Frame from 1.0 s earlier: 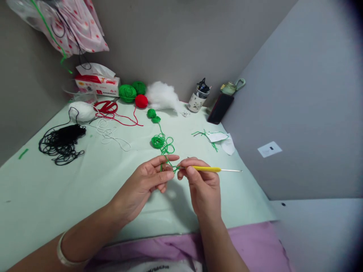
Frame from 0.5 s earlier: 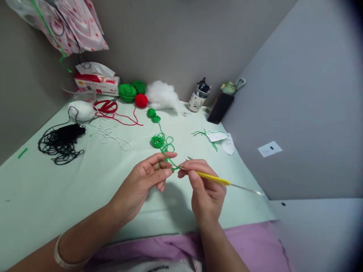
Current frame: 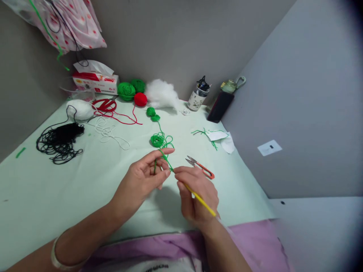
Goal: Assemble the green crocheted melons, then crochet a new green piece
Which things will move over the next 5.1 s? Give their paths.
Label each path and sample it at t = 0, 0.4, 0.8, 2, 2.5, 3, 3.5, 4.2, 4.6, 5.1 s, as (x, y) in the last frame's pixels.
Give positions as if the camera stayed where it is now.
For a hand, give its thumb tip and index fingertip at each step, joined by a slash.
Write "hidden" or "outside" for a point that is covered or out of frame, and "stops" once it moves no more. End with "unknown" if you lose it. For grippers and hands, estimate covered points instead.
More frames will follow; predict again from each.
yellow-handled crochet hook: (202, 202) (217, 176) (198, 198) (178, 203) (207, 173) (179, 205) (205, 175) (206, 173) (213, 178) (203, 195)
left hand: (176, 169)/(173, 150) (175, 167)/(176, 155) (177, 167)/(178, 156) (173, 167)/(172, 150) (176, 173)/(178, 154) (174, 167)/(175, 154) (176, 169)/(178, 157) (173, 168)/(175, 154) (172, 165)/(174, 155) (172, 166)/(171, 150)
right hand: (180, 183)/(170, 177) (195, 172)/(186, 171) (178, 177)/(168, 172) (174, 180)/(160, 171) (186, 169)/(178, 167) (175, 181)/(163, 174) (182, 169)/(176, 167) (187, 168)/(179, 168) (190, 175)/(179, 170) (180, 178)/(171, 173)

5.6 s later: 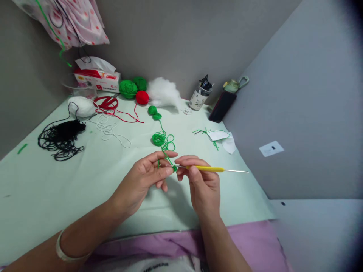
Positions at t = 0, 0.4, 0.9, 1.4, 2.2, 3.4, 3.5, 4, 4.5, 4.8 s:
yellow-handled crochet hook: (209, 168) (217, 177) (216, 171) (194, 198) (216, 181) (217, 173) (209, 173) (205, 191) (217, 167) (210, 171)
right hand: (191, 166)/(182, 165) (194, 172)/(184, 168) (194, 169)/(185, 168) (180, 176)/(170, 168) (190, 175)/(180, 169) (194, 169)/(183, 167) (189, 168)/(180, 167) (180, 176)/(171, 168) (202, 164)/(194, 165) (190, 169)/(183, 168)

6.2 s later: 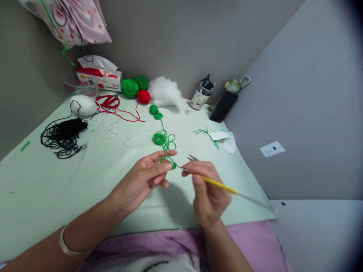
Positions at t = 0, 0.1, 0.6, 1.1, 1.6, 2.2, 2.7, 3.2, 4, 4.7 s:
yellow-handled crochet hook: (217, 184) (222, 170) (216, 166) (219, 174) (221, 171) (210, 166) (209, 168) (202, 170) (196, 171) (197, 169)
small green crochet piece with working yarn: (174, 165) (173, 166) (174, 170) (173, 165) (173, 164) (174, 168) (173, 166) (177, 168) (176, 174) (176, 167)
left hand: (175, 163)/(178, 154) (175, 163)/(177, 153) (177, 165)/(177, 153) (175, 162)/(177, 153) (174, 164)/(179, 156) (177, 167)/(180, 160) (178, 166)/(176, 163) (176, 166)/(178, 158) (177, 171)/(181, 156) (175, 164)/(175, 150)
right hand: (194, 173)/(185, 168) (202, 168)/(193, 167) (200, 165)/(189, 166) (198, 167)/(189, 165) (199, 166)/(193, 164) (193, 164)/(184, 162) (190, 165)/(184, 162) (177, 168)/(181, 166) (175, 171)/(181, 171) (177, 166)/(182, 164)

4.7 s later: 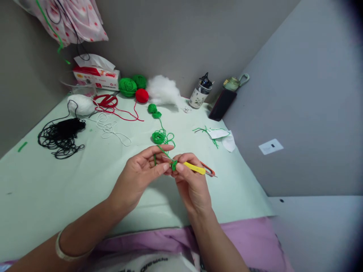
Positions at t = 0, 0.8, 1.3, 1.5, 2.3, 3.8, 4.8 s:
yellow-handled crochet hook: (195, 168) (195, 173) (203, 170) (206, 161) (203, 182) (204, 174) (182, 200)
right hand: (175, 164)/(180, 163) (178, 164)/(179, 156) (180, 164)/(176, 162) (191, 160)/(180, 160) (182, 172)/(174, 167) (183, 168)/(177, 165) (178, 177)/(166, 168)

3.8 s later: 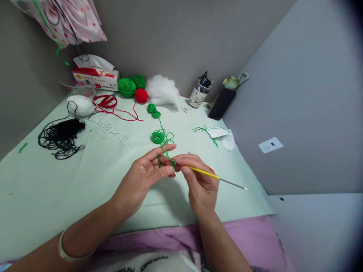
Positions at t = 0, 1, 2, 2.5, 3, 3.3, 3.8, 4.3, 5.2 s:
yellow-handled crochet hook: (204, 173) (183, 199) (186, 197) (205, 171) (212, 183) (206, 189) (193, 190) (216, 164) (206, 161)
right hand: (183, 167)/(178, 164) (179, 176)/(167, 167) (177, 175)/(165, 168) (186, 167)/(180, 164) (187, 175)/(179, 166) (185, 173)/(176, 166) (178, 173)/(171, 165) (207, 165)/(199, 168) (192, 159)/(183, 160)

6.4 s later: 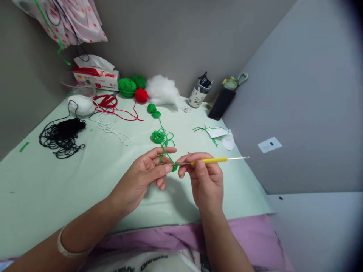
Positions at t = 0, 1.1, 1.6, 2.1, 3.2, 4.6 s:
yellow-handled crochet hook: (210, 160) (185, 195) (206, 174) (199, 204) (180, 200) (200, 174)
right hand: (197, 160)/(186, 163) (176, 173)/(170, 164) (185, 166)/(178, 164) (179, 178)/(168, 170) (175, 178)/(163, 171) (178, 169)/(173, 163)

